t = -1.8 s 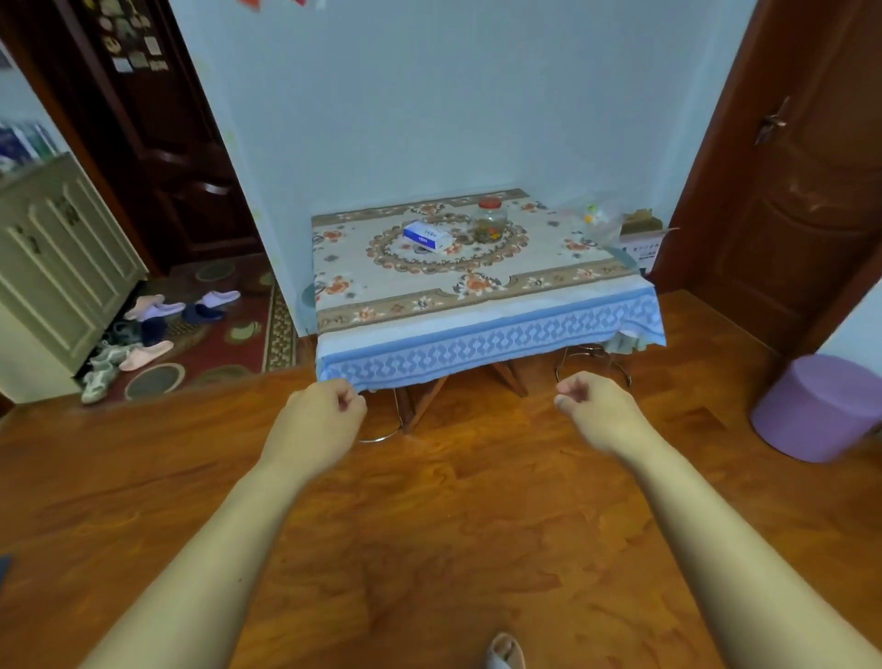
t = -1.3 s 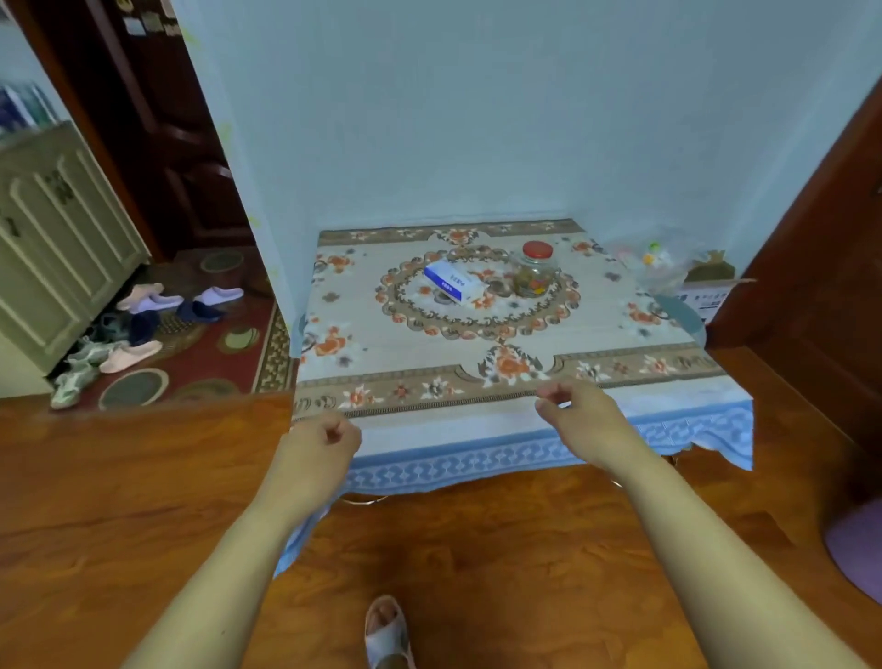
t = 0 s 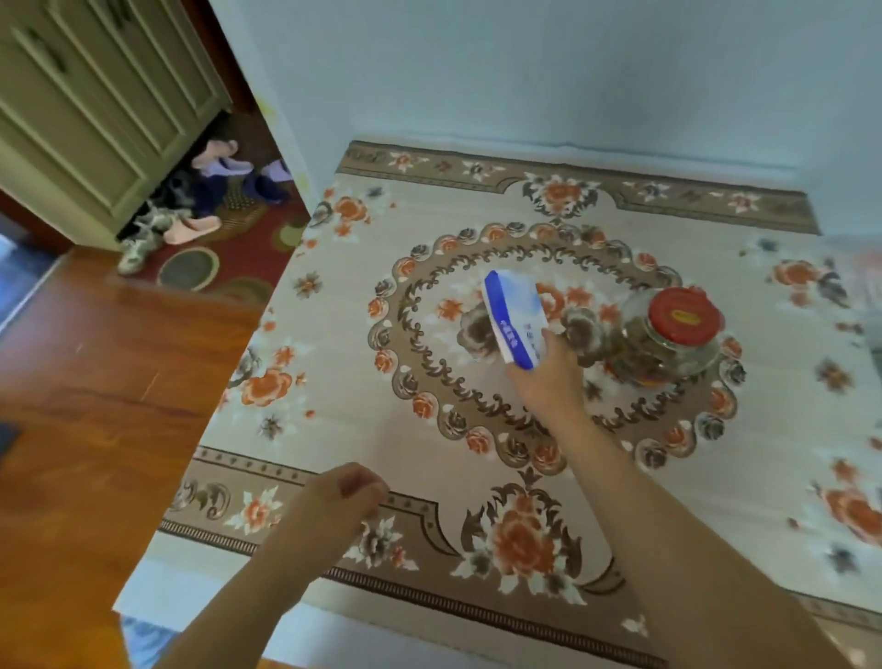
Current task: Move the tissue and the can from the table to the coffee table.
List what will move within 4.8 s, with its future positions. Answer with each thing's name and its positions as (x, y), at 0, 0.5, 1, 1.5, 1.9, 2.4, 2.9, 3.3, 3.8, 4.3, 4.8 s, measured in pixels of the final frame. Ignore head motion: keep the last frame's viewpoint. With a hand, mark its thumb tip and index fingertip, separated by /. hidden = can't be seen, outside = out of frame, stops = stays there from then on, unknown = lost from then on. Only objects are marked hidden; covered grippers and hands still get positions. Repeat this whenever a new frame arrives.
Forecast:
blue and white tissue pack: (515, 317) (480, 452) (420, 459) (422, 504) outside hidden hidden hidden hidden hidden hidden
clear jar with red lid: (663, 338) (663, 338) (660, 338) (582, 573) outside hidden hidden hidden hidden hidden hidden
left hand: (380, 491)/(391, 501) (493, 481)/(485, 465) (432, 485)/(426, 461) (420, 533)/(422, 503) outside unknown
right hand: (501, 362)/(538, 332) (533, 501)/(540, 446) (626, 323)/(681, 287) (574, 604)/(666, 565) outside unknown

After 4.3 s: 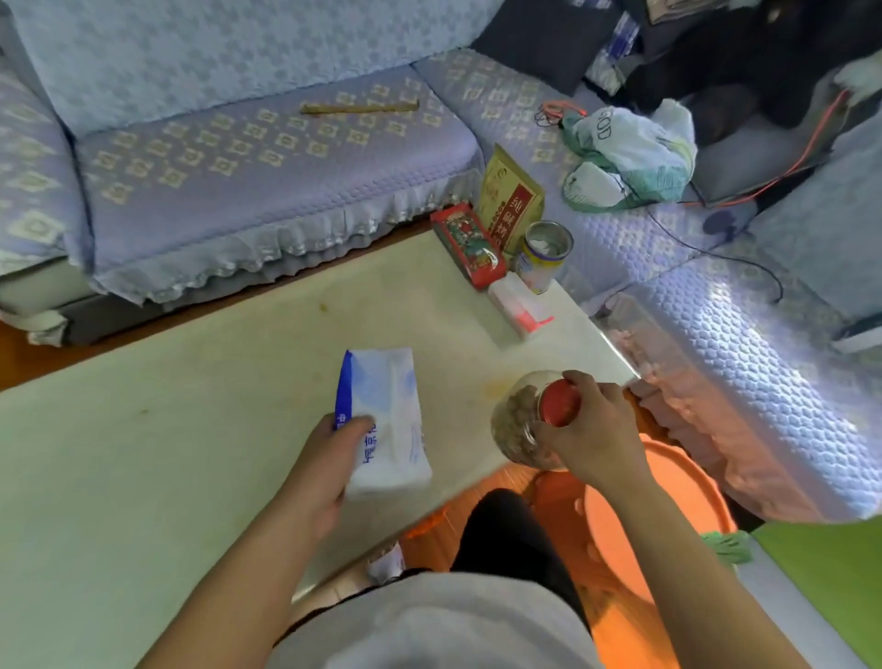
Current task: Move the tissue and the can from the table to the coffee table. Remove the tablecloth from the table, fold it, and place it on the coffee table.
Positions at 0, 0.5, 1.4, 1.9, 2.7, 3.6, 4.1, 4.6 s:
blue and white tissue pack: (382, 419) (489, 334) (535, 330) (587, 350) (573, 330) hidden hidden hidden
clear jar with red lid: (537, 418) (602, 307) (570, 285) (575, 288) (575, 288) hidden hidden hidden
left hand: (370, 425)/(375, 415) (482, 339)/(472, 340) (525, 336)/(517, 336) (570, 330)/(547, 333) (518, 381)/(501, 380) unknown
right hand: (534, 422)/(565, 375) (598, 293)/(620, 278) (565, 274)/(581, 261) (588, 353)/(575, 366) (579, 372)/(569, 366) outside unknown

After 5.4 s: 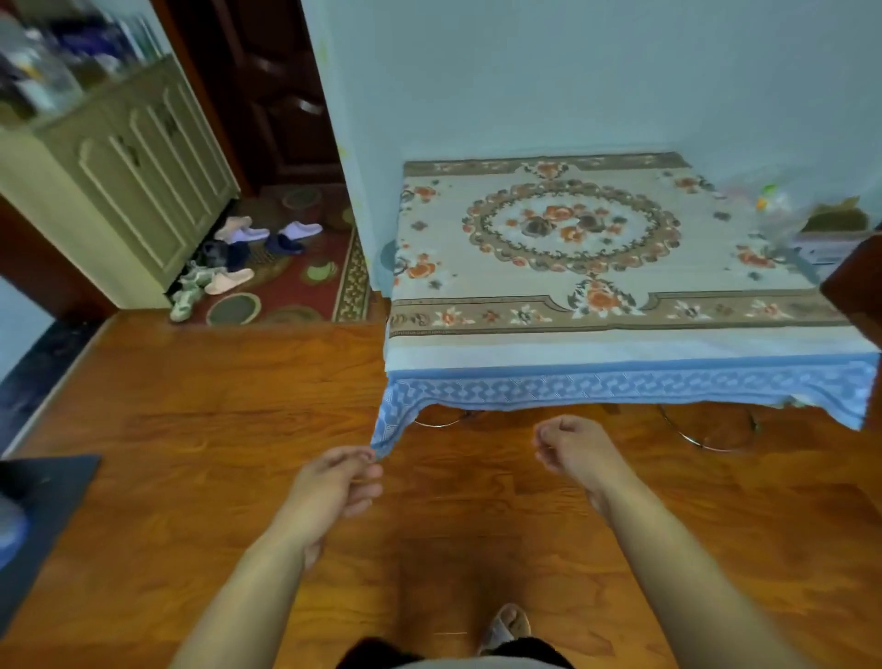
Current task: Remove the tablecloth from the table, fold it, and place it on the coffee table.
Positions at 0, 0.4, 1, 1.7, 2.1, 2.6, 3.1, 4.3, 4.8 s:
beige floral tablecloth: (569, 229) (569, 229) (569, 229) (569, 229) (562, 229) (555, 226) (565, 232) (539, 273) (520, 279)
left hand: (364, 460)/(377, 456) (373, 373)/(379, 379) (390, 339)/(398, 349) (389, 345)/(398, 349) (377, 330)/(386, 335) (361, 300)/(357, 277) (354, 280)/(333, 249) (414, 408)/(410, 379) (413, 382)/(415, 372)
right hand: (547, 429)/(535, 435) (494, 364)/(484, 367) (481, 368)/(471, 371) (458, 358)/(451, 363) (465, 364)/(457, 369) (450, 345)/(446, 353) (509, 295)/(506, 305) (620, 353)/(610, 360) (573, 369)/(561, 374)

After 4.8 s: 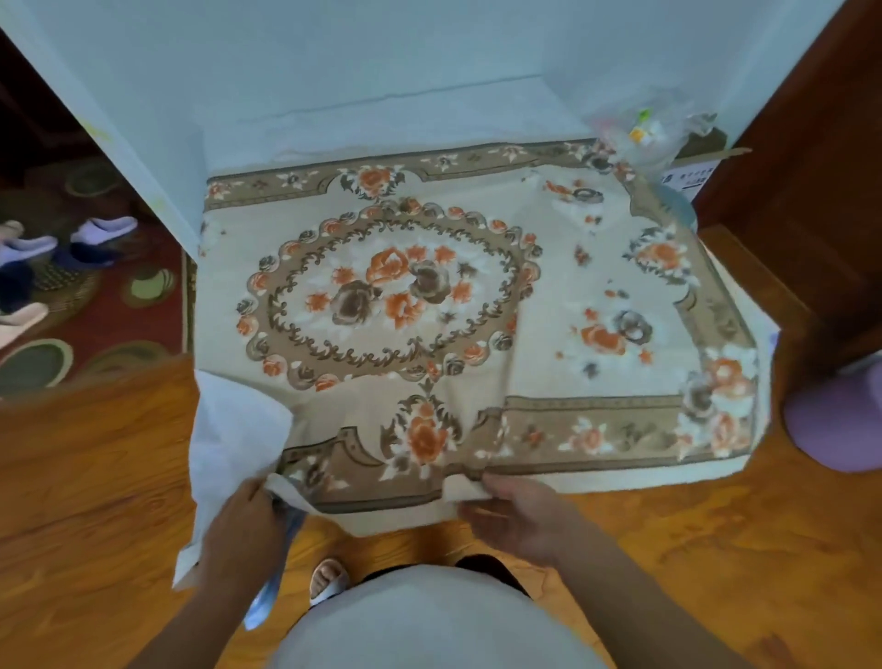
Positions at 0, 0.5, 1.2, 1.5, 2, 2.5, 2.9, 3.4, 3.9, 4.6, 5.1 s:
beige floral tablecloth: (400, 292) (403, 298) (419, 317) (432, 326) (418, 326) (486, 138) (813, 129) hidden hidden hidden hidden
left hand: (268, 538)/(268, 520) (287, 471)/(304, 467) (324, 460)/(340, 445) (297, 438)/(309, 436) (228, 442)/(248, 442) outside unknown
right hand: (483, 479)/(469, 486) (453, 451)/(445, 446) (497, 475)/(484, 488) (507, 484)/(493, 508) (567, 451)/(560, 445) unknown

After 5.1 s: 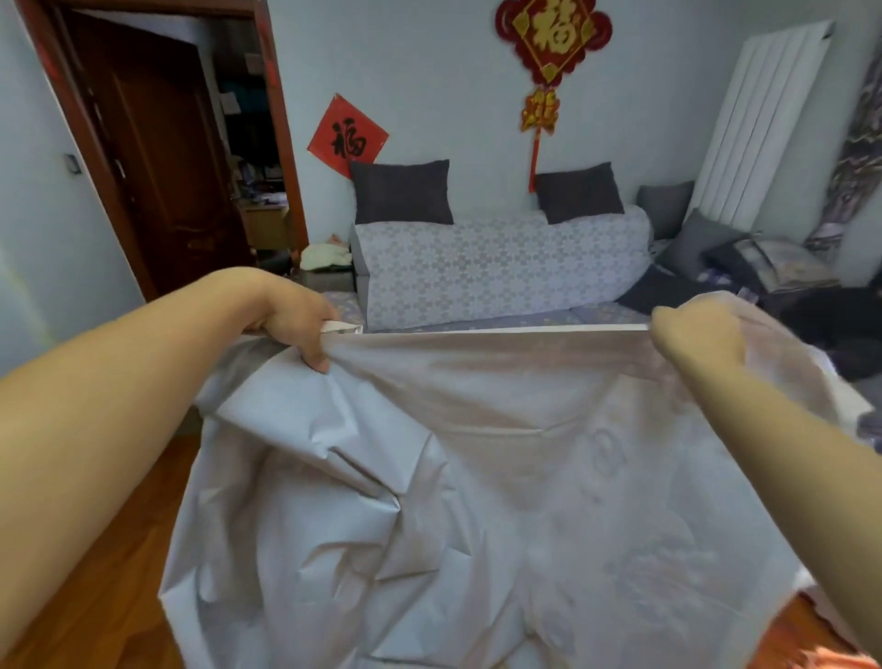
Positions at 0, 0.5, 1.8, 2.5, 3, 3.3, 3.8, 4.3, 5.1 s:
beige floral tablecloth: (475, 510) (473, 406) (582, 477) (624, 455) (634, 449) (612, 475) (608, 484) (650, 456) (636, 425)
left hand: (323, 374)/(335, 358) (417, 281)/(420, 285) (676, 514)/(634, 515) (632, 442)/(640, 439) (723, 456)/(726, 458) (731, 498)/(738, 454) (749, 540)/(732, 484) (715, 491)/(707, 480) (645, 446)/(656, 447)
right hand: (667, 314)/(681, 327) (627, 320)/(644, 335) (638, 393)/(632, 390) (654, 357)/(649, 355) (710, 420)/(698, 435) (721, 460)/(723, 458) (734, 479)/(734, 507) (721, 383)/(722, 393) (718, 325)/(707, 329)

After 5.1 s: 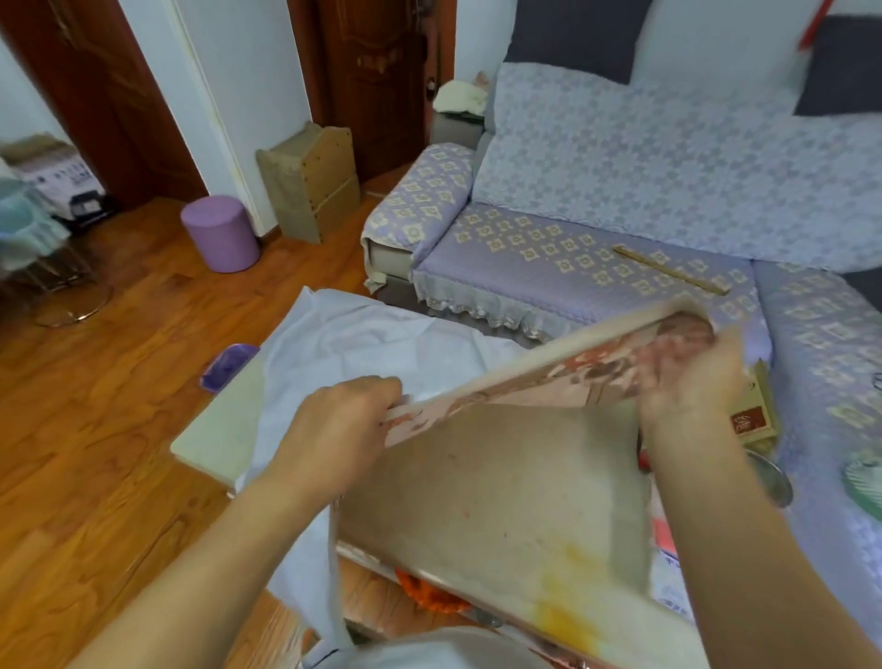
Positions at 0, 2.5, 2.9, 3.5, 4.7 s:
beige floral tablecloth: (393, 379) (285, 550) (269, 521) (312, 441) (361, 391)
left hand: (390, 410)/(385, 417) outside outside (65, 384)/(57, 396) (283, 500)/(292, 491)

